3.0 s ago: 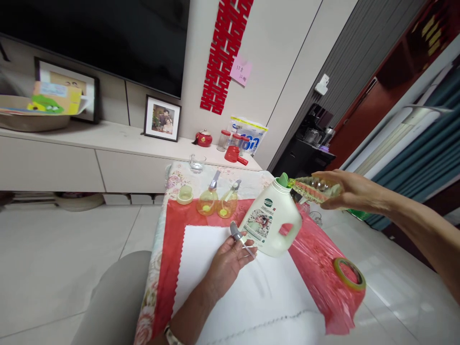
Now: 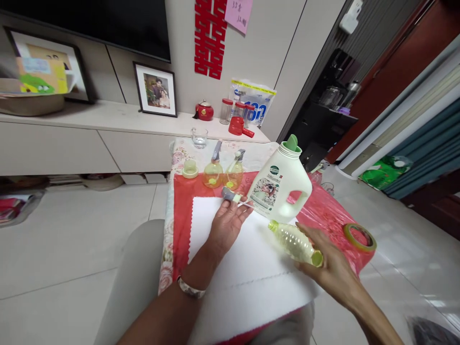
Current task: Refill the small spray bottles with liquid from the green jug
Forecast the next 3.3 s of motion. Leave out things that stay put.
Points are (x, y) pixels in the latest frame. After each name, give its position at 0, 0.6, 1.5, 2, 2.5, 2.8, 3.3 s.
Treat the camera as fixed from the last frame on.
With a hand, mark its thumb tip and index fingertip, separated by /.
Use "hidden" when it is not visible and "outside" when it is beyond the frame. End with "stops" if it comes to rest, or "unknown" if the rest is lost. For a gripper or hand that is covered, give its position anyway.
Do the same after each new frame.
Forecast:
ribbed yellow spray bottle: (296, 243) (276, 236) (271, 238) (267, 235) (263, 235) (262, 231) (226, 206)
grey spray head with pale yellow collar: (231, 196) (244, 201) (240, 200) (239, 197) (238, 195) (240, 193) (215, 172)
left hand: (239, 200)/(237, 197) (254, 211)/(255, 205) (247, 208)/(246, 205) (245, 206)/(246, 203) (244, 204)/(246, 200) (244, 203)/(248, 198) (234, 215)/(222, 190)
right hand: (299, 257)/(297, 225) (275, 248)/(281, 218) (291, 236)/(288, 220) (288, 234)/(271, 229) (283, 233)/(261, 247) (278, 236)/(266, 256) (236, 212)/(225, 226)

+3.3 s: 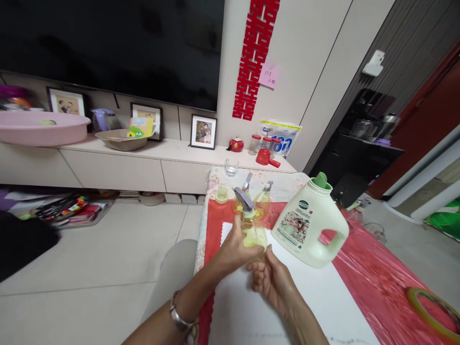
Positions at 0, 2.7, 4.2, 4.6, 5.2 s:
ribbed yellow spray bottle: (253, 236) (243, 214) stops
grey spray head with pale yellow collar: (244, 200) (248, 187) stops
pink spray bottle: (355, 217) (365, 228) (379, 319) (381, 218) (359, 200)
grey spray head with mint trigger: (362, 204) (386, 215) (262, 215) (278, 245) (275, 244)
left hand: (263, 246)/(252, 219) (292, 275)/(296, 270) (270, 227)/(264, 223) (282, 254)/(280, 250) (282, 253)/(279, 248)
right hand: (264, 244)/(252, 257) (356, 227)/(384, 224) (382, 333)/(378, 282) (368, 230)/(381, 195) (363, 212)/(358, 179)

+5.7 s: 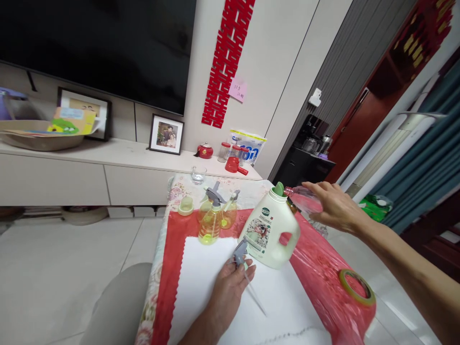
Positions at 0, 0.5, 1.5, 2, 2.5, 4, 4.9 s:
pink spray bottle: (305, 200) (304, 198) (302, 193) (300, 191) (296, 184) (270, 284) (258, 287)
grey spray head with mint trigger: (240, 253) (240, 254) (240, 254) (241, 253) (241, 253) (240, 248) (228, 243)
left hand: (247, 262)/(244, 258) (248, 263)/(245, 258) (247, 263)/(245, 259) (246, 263)/(244, 259) (248, 263)/(245, 260) (247, 260)/(245, 249) (238, 252)/(233, 246)
right hand: (313, 209)/(301, 184) (320, 207)/(300, 183) (319, 197)/(296, 180) (316, 192)/(294, 179) (311, 184)/(292, 179) (275, 300)/(270, 259) (271, 306)/(282, 264)

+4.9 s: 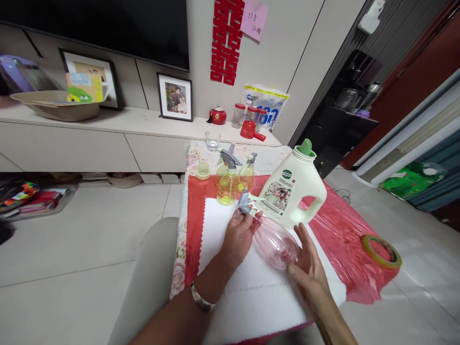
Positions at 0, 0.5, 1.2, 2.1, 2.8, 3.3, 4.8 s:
grey spray head with pale yellow collar: (229, 159) (229, 159) (229, 159) (229, 159) (229, 159) (229, 159) (234, 176)
pink spray bottle: (275, 243) (278, 248) (282, 241) (249, 234) (249, 210) (244, 207) (245, 207)
grey spray head with mint trigger: (245, 204) (252, 204) (248, 203) (268, 234) (259, 184) (257, 180) (256, 179)
left hand: (255, 213)/(250, 207) (258, 215)/(256, 209) (256, 212)/(253, 207) (242, 229)/(239, 213) (239, 205)/(237, 199) (235, 208)/(232, 199) (231, 195)/(225, 175)
right hand: (288, 260)/(301, 225) (305, 248)/(295, 233) (295, 256)/(301, 234) (255, 245)/(259, 221) (246, 212)/(256, 202) (247, 214)/(260, 199) (244, 214)/(259, 195)

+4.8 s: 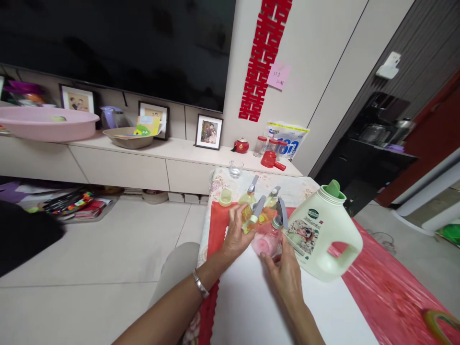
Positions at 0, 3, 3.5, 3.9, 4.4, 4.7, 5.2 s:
pale green detergent jug: (321, 233) (321, 233) (321, 233) (325, 231) (369, 269) (390, 292) (390, 292)
grey spray head with pale yellow collar: (257, 208) (264, 198) stops
dark green pump bottle: hidden hidden (327, 318) (334, 334) (332, 330) (325, 314) (324, 314)
black pump head with tube: hidden hidden (351, 293) (370, 320) (360, 303) (347, 281) (334, 261)
left hand: (253, 227)/(248, 206) outside/(326, 292) outside/(324, 294) outside/(327, 304) outside/(327, 299) outside/(319, 285) (335, 336)/(317, 284)

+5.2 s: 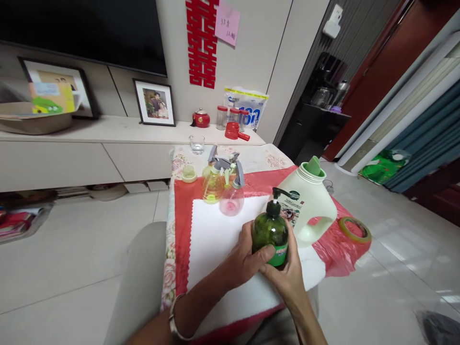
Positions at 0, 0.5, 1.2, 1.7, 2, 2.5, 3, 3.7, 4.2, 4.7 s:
dark green pump bottle: (270, 239) (255, 260) (323, 224) (366, 202) (359, 193) (361, 189) (363, 186) (363, 182) (365, 180) (365, 178)
black pump head with tube: (277, 201) (261, 211) (210, 200) (228, 219) stops
left hand: (273, 248)/(266, 221) (265, 231)/(268, 210) (214, 196)/(209, 198) (233, 219)/(230, 217) stops
right hand: (260, 262)/(285, 221) (258, 286)/(263, 227) unknown

